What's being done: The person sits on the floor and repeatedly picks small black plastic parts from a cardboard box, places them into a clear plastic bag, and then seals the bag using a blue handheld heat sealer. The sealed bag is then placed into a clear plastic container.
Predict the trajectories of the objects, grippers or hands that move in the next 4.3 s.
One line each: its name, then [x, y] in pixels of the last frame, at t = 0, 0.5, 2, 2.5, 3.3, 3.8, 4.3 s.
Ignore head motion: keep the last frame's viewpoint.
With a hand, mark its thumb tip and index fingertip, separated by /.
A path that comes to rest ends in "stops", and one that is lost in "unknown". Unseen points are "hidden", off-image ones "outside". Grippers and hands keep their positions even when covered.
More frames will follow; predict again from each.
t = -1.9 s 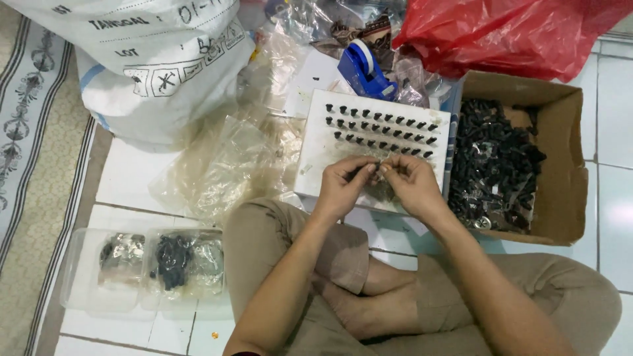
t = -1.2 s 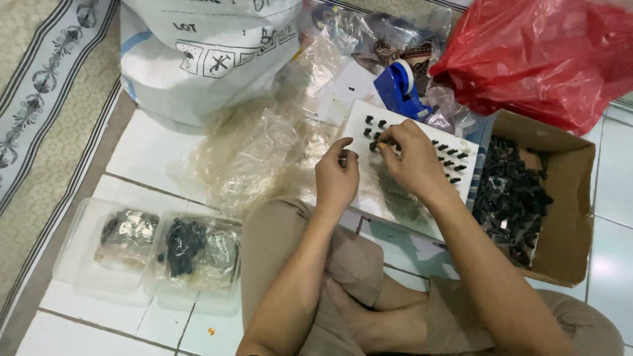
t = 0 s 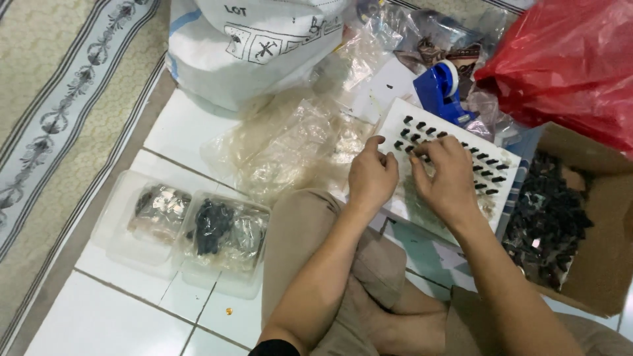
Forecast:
small clear plastic bag: hidden [265, 154] [430, 305] [461, 290] [449, 288] [464, 265] [443, 275]
left hand: [391, 156]/[384, 141] [263, 171]/[255, 160] [429, 298]/[420, 282] [457, 288]/[445, 278] [437, 279]/[443, 287] [457, 298]/[457, 292] [431, 263]/[434, 264]
right hand: [411, 160]/[416, 153] [414, 261]/[413, 255] [439, 340]/[439, 323] [466, 307]/[481, 295] [455, 285]/[453, 280] [476, 285]/[495, 268] [463, 278]/[463, 256]

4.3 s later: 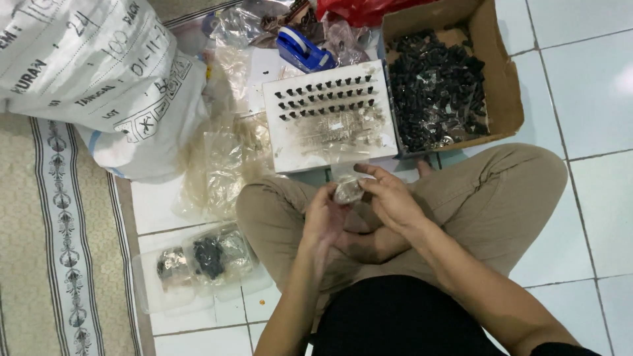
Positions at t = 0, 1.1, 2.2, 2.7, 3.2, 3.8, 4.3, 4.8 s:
small clear plastic bag: [347, 187] [330, 169] [314, 165] [327, 157] [336, 161] [329, 159] [318, 165] [317, 147]
left hand: [336, 184]/[339, 183] [324, 181]/[323, 184] [312, 170]/[310, 171] [325, 165]/[327, 164] [329, 171]/[332, 173] [319, 168]/[319, 172] [311, 173]/[312, 176] [313, 154]/[314, 157]
right hand: [357, 181]/[352, 165] [356, 175]/[359, 151] [365, 109]/[361, 98] [335, 156]/[334, 146] [346, 170]/[338, 158] [343, 167]/[335, 156] [350, 115]/[347, 106] [334, 133]/[334, 121]

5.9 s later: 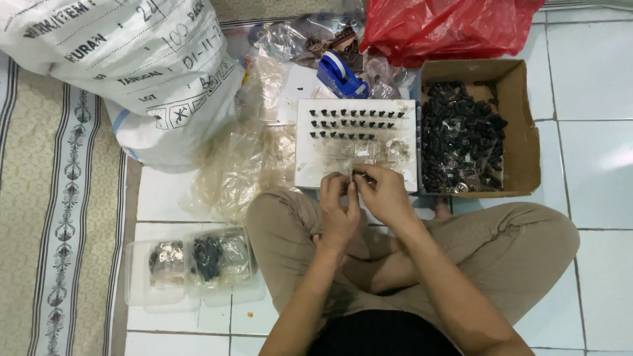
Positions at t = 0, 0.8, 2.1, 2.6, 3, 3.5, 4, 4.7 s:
small clear plastic bag: [349, 173] [344, 173] [336, 180] [319, 173] [322, 173] [321, 176] [317, 176] [300, 173]
left hand: [350, 182]/[352, 184] [327, 173]/[328, 174] [322, 172]/[322, 173] [302, 176]/[303, 176] [304, 173]/[306, 172] [308, 172]/[310, 173] [309, 174]/[306, 173] [286, 175]/[287, 176]
right hand: [358, 176]/[352, 168] [365, 157]/[367, 146] [342, 171]/[337, 166] [346, 145]/[347, 130] [343, 139]/[340, 132] [328, 176]/[322, 169] [325, 177]/[324, 171] [319, 138]/[317, 129]

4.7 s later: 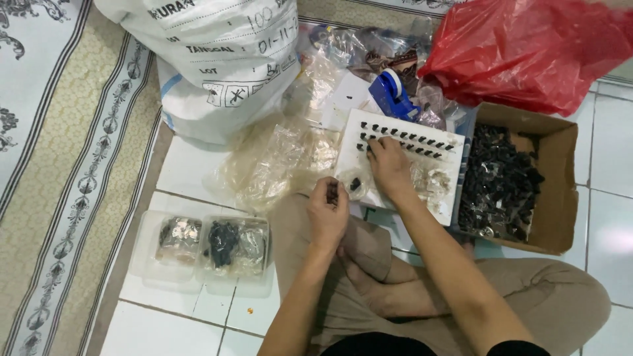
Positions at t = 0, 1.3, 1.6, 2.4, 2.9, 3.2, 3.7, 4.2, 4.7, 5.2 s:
small clear plastic bag: [354, 184] [347, 184] [346, 185] [385, 187] [402, 189] [404, 189] [405, 184] [393, 185] stops
left hand: [340, 183]/[339, 184] [333, 185]/[333, 186] [331, 185]/[332, 186] [378, 184]/[379, 184] [384, 188]/[383, 187] [385, 189]/[384, 189] [394, 178]/[394, 180] [378, 182]/[377, 183] [385, 184]/[384, 185] [389, 183]/[388, 183]
right hand: [370, 153]/[369, 143] [364, 154]/[356, 134] [364, 147]/[359, 142] [386, 188]/[383, 183] [456, 157]/[459, 143] [450, 149]/[445, 138] [412, 179]/[409, 170] [444, 161]/[447, 150] [435, 156]/[434, 151] [394, 191]/[389, 178]

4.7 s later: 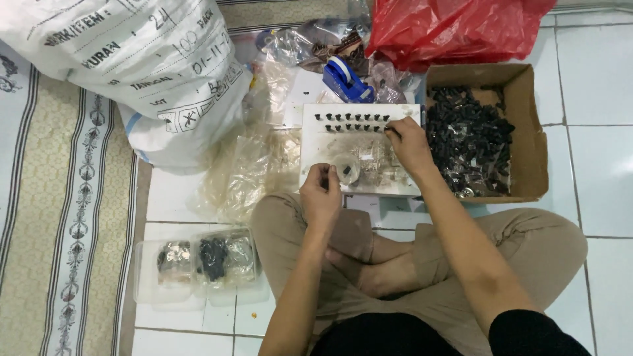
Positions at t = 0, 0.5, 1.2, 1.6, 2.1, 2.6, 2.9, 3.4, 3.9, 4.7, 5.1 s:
small clear plastic bag: [346, 171] [345, 171] [329, 168] [329, 168] [325, 167] [323, 168] [323, 169] [324, 167] [316, 170] [311, 167] [305, 166]
left hand: [331, 170]/[332, 170] [336, 167]/[337, 168] [316, 172]/[318, 171] [315, 169]/[317, 170] [309, 165]/[312, 166] [316, 167]/[316, 167] [309, 171]/[312, 171] [308, 168]/[311, 169] [300, 166]/[304, 166] [298, 167]/[300, 167] [296, 163]/[299, 164]
right hand: [388, 131]/[386, 126] [347, 174]/[340, 162] [370, 134]/[368, 124] [366, 129]/[367, 126] [327, 163]/[326, 160] [327, 166]/[321, 161] [380, 124]/[383, 109] [365, 133]/[364, 123] [330, 159]/[322, 150] [343, 127]/[341, 124] [307, 165]/[303, 158]

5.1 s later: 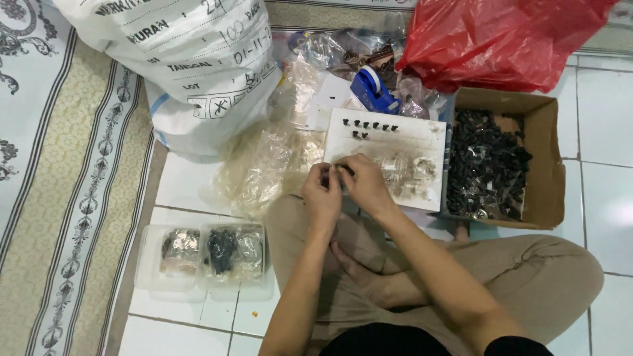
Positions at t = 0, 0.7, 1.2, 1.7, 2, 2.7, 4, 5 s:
small clear plastic bag: [338, 171] [335, 169] [335, 169] [334, 168] [342, 166] [335, 169] [331, 168] [324, 171]
left hand: [330, 167]/[332, 168] [318, 166]/[321, 167] [319, 167]/[322, 168] [326, 165]/[327, 165] [327, 164]/[332, 165] [320, 167]/[323, 167] [317, 165]/[320, 166] [308, 171]/[311, 171]
right hand: [339, 170]/[336, 163] [361, 146]/[360, 139] [360, 135]/[356, 132] [337, 173]/[333, 164] [356, 157]/[352, 150] [375, 138]/[375, 132] [369, 127]/[367, 122] [348, 129]/[346, 112]

